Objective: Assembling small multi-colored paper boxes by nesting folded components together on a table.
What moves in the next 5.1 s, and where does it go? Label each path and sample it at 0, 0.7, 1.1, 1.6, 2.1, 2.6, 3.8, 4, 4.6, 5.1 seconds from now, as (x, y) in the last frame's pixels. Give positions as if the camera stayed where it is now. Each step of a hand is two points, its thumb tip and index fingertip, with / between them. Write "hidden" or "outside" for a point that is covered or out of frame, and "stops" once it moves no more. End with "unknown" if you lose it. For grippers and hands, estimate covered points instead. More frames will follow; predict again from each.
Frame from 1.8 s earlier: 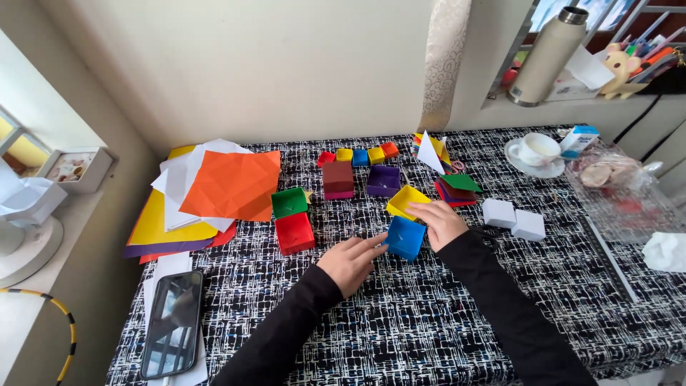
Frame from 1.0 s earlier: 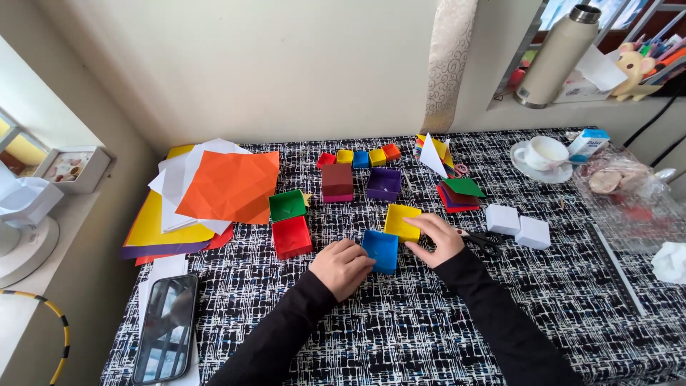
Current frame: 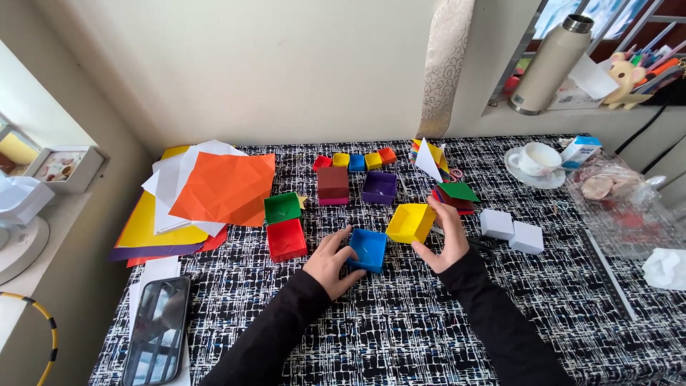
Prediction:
blue paper box: (368, 250) (363, 256) (361, 256) (364, 257) (372, 266) stops
yellow paper box: (411, 223) (388, 252) (383, 255) (384, 255) (390, 253) (391, 253) (391, 251) (392, 250) (387, 246) (387, 245)
left hand: (362, 272)/(351, 262) (367, 277)/(358, 234) (371, 277)/(356, 234) (370, 269)/(364, 238) (369, 270)/(366, 242) (368, 270)/(367, 243) (371, 271)/(369, 249) (372, 272)/(368, 246) (366, 268)/(362, 238) (366, 266)/(365, 240)
right hand: (413, 242)/(431, 198) (386, 272)/(399, 220) (381, 280)/(389, 237) (388, 268)/(389, 233) (395, 259)/(391, 230) (396, 255)/(390, 232) (391, 255)/(387, 230) (395, 251)/(389, 229) (387, 261)/(385, 228) (389, 257)/(381, 230)

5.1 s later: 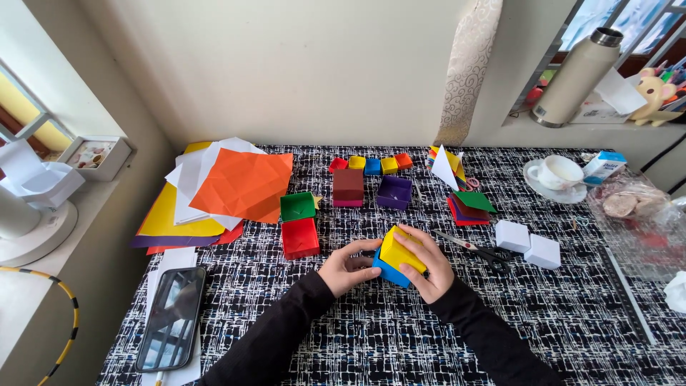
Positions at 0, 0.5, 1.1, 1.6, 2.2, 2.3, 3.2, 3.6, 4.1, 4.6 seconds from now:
left hand: (378, 270)/(379, 244) (377, 264)/(378, 244) (379, 267)/(378, 243) (380, 267)/(376, 252) (383, 272)/(379, 257) (383, 272)/(380, 256) (383, 278)/(380, 259) (384, 276)/(380, 259) (383, 274)/(378, 259) (377, 271)/(380, 244)
right hand: (403, 262)/(396, 235) (400, 267)/(393, 238) (401, 264)/(392, 236) (402, 264)/(392, 236) (402, 266)/(392, 237) (402, 268)/(392, 237) (403, 267)/(393, 241) (404, 267)/(390, 243) (402, 267)/(388, 245) (398, 286)/(398, 247)

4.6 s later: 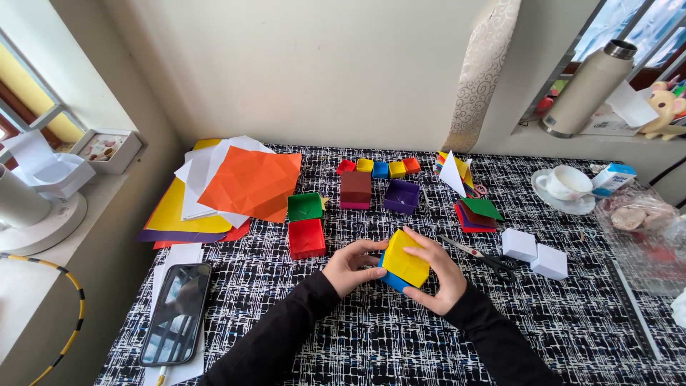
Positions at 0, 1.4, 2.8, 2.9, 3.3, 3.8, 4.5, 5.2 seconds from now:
blue paper box: (392, 279) (388, 277) (378, 266) (379, 265) (379, 266) (381, 262) (383, 252) (385, 258)
yellow paper box: (406, 258) (400, 256) (393, 254) (394, 254) (394, 254) (398, 252) (402, 246) (405, 254)
left hand: (384, 273)/(387, 247) (386, 265)/(384, 242) (393, 285)/(380, 237) (393, 285)/(381, 236) (394, 284)/(382, 235) (394, 283)/(380, 234) (393, 270)/(376, 231) (393, 279)/(381, 236)
right hand: (404, 289)/(405, 250) (407, 273)/(403, 248) (397, 278)/(400, 248) (395, 279)/(401, 249) (396, 279)/(401, 250) (397, 276)/(405, 248) (409, 267)/(414, 242) (402, 276)/(413, 244)

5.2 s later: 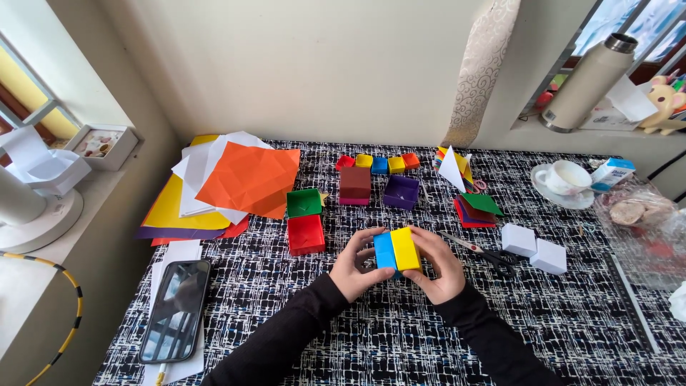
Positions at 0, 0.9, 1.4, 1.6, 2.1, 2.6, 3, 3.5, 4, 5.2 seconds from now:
yellow paper box: (405, 249) (407, 250) (408, 250) (409, 251) (409, 253) (412, 258) stops
left hand: (393, 274)/(381, 230) (395, 269)/(388, 255) (395, 268)/(395, 254) (394, 270)/(395, 251) (397, 276)/(389, 237) (398, 288)/(389, 246) (397, 290)/(390, 249) (397, 292)/(393, 253) (399, 291)/(394, 259) (402, 282)/(392, 247)
right hand: (402, 270)/(412, 238) (403, 271)/(408, 242) (404, 271)/(408, 242) (403, 271)/(410, 241) (405, 273)/(412, 242) (413, 280)/(415, 244) (413, 282)/(413, 245) (419, 281)/(411, 248) stops

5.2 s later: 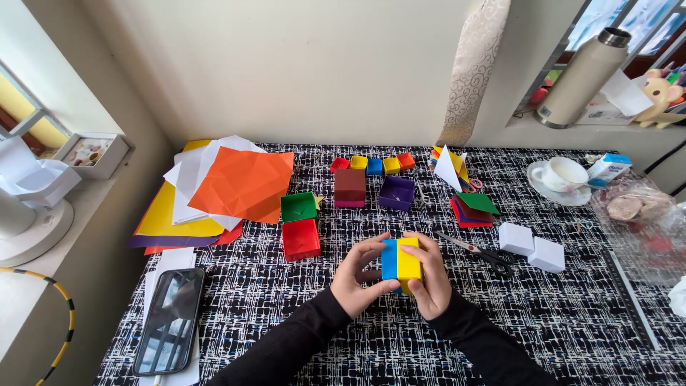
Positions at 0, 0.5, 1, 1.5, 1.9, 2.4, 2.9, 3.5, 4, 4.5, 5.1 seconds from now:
blue paper box: (389, 262) (376, 266) (384, 267) (386, 272) (388, 274) (389, 271) (389, 274) (386, 271) (390, 273) (394, 277) (389, 266)
yellow paper box: (408, 261) (394, 250) (389, 249) (388, 255) (389, 257) (390, 256) (390, 258) (386, 255) (391, 258) (394, 259) (391, 250)
left hand: (397, 284)/(387, 249) (377, 259)/(372, 229) (391, 284)/(370, 221) (382, 279)/(378, 230) (376, 273)/(379, 232) (384, 282)/(380, 234) (373, 272)/(377, 238) (375, 275)/(376, 241) (367, 269)/(375, 242) (382, 287)/(382, 239) (380, 275)/(375, 232)
right hand: (415, 282)/(403, 248) (399, 283)/(417, 228) (393, 274)/(406, 239) (393, 277)/(403, 243) (394, 280)/(404, 245) (393, 277)/(404, 240) (398, 274)/(406, 240) (398, 274)/(408, 238) (400, 272)/(405, 242) (406, 265)/(407, 241) (400, 269)/(409, 228)

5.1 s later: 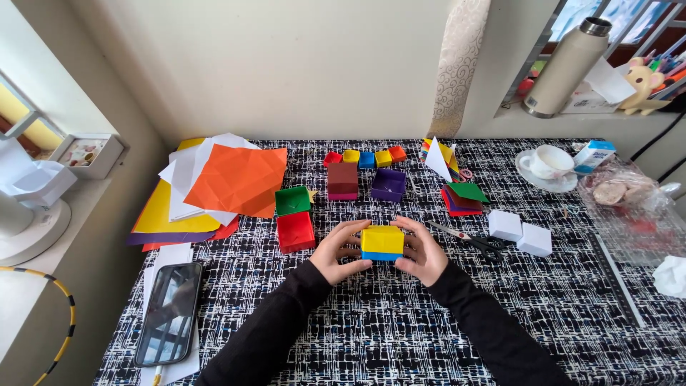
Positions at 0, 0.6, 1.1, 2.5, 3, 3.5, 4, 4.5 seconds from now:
blue paper box: (382, 255) (381, 254) (376, 250) (380, 233) (383, 206) stops
yellow paper box: (383, 239) (382, 237) (380, 234) (382, 219) (384, 191) stops
purple paper box: (388, 184) (388, 184) (388, 184) (388, 184) (386, 167) stops
left hand: (372, 263)/(367, 223) (371, 259)/(362, 221) (379, 259)/(363, 215) (362, 239)/(354, 223) (362, 248)/(357, 232) stops
right hand: (392, 258)/(400, 218) (396, 250)/(398, 225) (392, 251)/(396, 227) (391, 231)/(398, 209) (392, 204)/(400, 174) (393, 205)/(395, 175) stops

